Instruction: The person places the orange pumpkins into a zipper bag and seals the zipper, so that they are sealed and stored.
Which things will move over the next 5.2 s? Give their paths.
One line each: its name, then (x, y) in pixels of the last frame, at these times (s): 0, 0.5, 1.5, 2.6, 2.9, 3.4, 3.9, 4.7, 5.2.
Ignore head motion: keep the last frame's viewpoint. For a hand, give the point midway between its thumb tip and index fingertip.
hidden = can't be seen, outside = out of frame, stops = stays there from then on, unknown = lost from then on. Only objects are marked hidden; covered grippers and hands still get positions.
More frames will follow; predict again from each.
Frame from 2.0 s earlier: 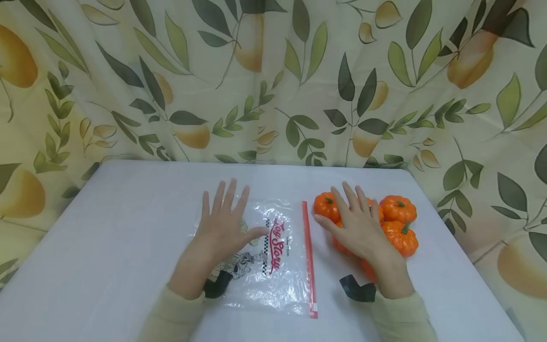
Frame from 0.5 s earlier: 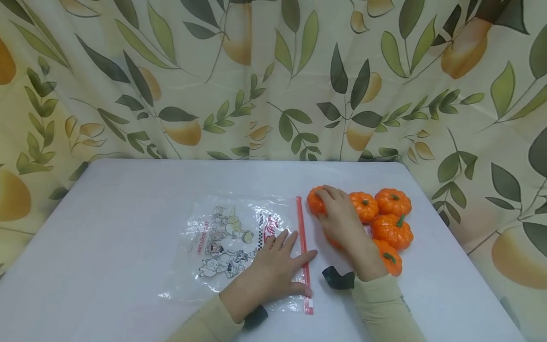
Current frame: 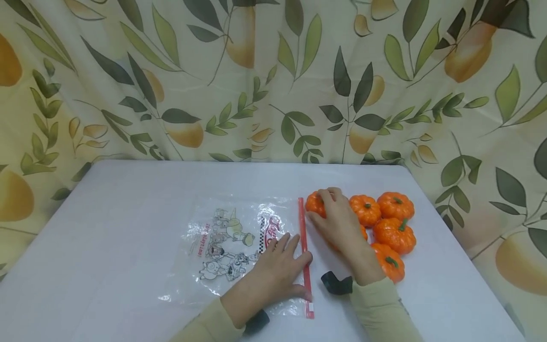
clear printed bag with red zipper: (241, 255) (240, 253) (240, 248) (238, 253) (230, 248) (228, 242) (228, 241) (228, 241) (223, 240)
small orange pumpkin: (318, 205) (318, 206) (310, 215) (301, 216) (299, 216) (291, 215) (289, 215) (283, 215) (280, 214)
left hand: (322, 276) (321, 273) (314, 253) (311, 273) (304, 270) (298, 270) (295, 274) (303, 272) (299, 275)
right hand: (322, 205) (324, 204) (313, 216) (309, 219) (306, 218) (304, 212) (304, 213) (302, 215) (302, 220)

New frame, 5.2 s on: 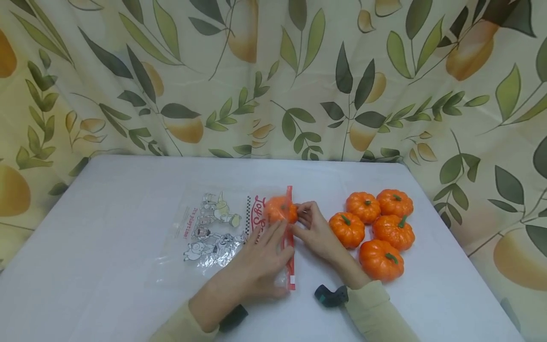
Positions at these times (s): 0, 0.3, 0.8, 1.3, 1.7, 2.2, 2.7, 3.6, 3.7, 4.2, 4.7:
small orange pumpkin: (280, 211) (277, 210) (276, 210) (277, 212) (278, 212) (273, 212) (266, 208) (260, 206) stops
right hand: (302, 217) (299, 216) (297, 217) (300, 216) (301, 214) (299, 216) (293, 219) (311, 214) (316, 211) (334, 209) (345, 221)

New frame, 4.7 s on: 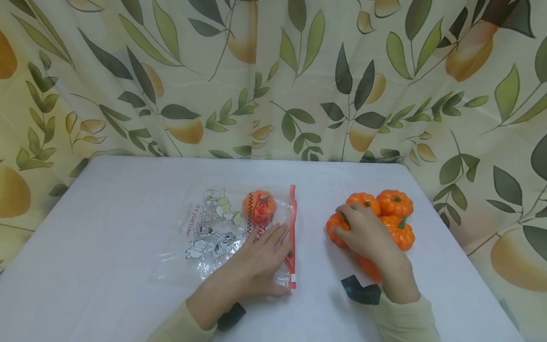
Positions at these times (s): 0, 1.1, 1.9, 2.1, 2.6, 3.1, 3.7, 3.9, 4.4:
small orange pumpkin: (342, 230) (332, 224) (326, 224) (326, 224) (323, 224) (319, 223) (314, 221) (305, 221) (294, 221)
left hand: (302, 267) (303, 269) (302, 268) (302, 268) (301, 272) (300, 276) stops
right hand: (344, 221) (336, 214) (331, 216) (332, 219) (330, 221) (329, 221) (320, 218) (315, 218) (307, 221)

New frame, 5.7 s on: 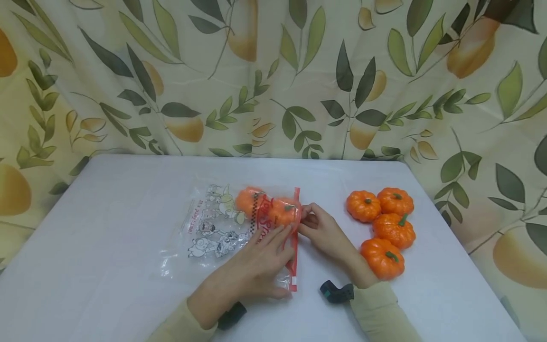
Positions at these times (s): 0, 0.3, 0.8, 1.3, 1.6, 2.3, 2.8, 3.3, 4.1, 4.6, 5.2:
small orange pumpkin: (284, 213) (275, 213) (271, 212) (267, 209) (262, 208) stops
small orange pumpkin: (382, 258) (382, 258) (382, 258) (382, 258) (382, 258) (382, 258) (382, 258) (377, 257) (359, 241) (335, 229) (319, 223)
right hand: (306, 221) (302, 218) (299, 220) (297, 223) (302, 221) (345, 219) (367, 239) (370, 256) (359, 237) (338, 226) (325, 219)

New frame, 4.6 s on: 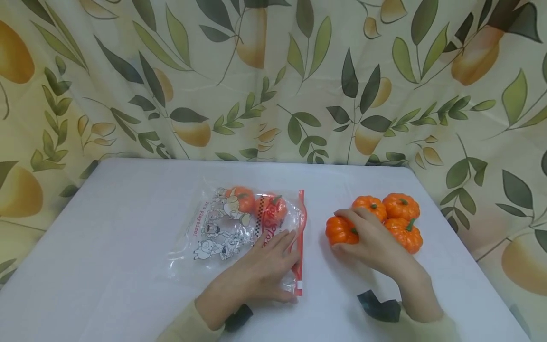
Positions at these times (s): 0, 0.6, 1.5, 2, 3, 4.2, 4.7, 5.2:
small orange pumpkin: (343, 231) (326, 225) (313, 227) (303, 224) (296, 223) (293, 218) (290, 217) (288, 214)
right hand: (343, 230) (331, 223) (326, 226) (317, 221) (312, 222) (314, 223) (311, 226) (308, 226)

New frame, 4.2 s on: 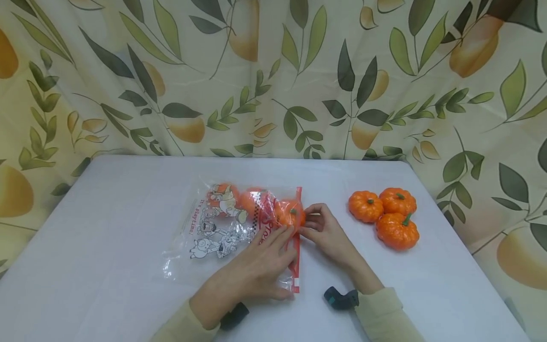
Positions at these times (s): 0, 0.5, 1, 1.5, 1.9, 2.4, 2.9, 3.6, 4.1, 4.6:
small orange pumpkin: (289, 215) (287, 214) (285, 211) (280, 208) (276, 205) stops
right hand: (310, 220) (308, 223) (305, 222) (303, 222) (302, 223) (302, 222) (328, 210) (372, 198) (366, 204) (360, 202)

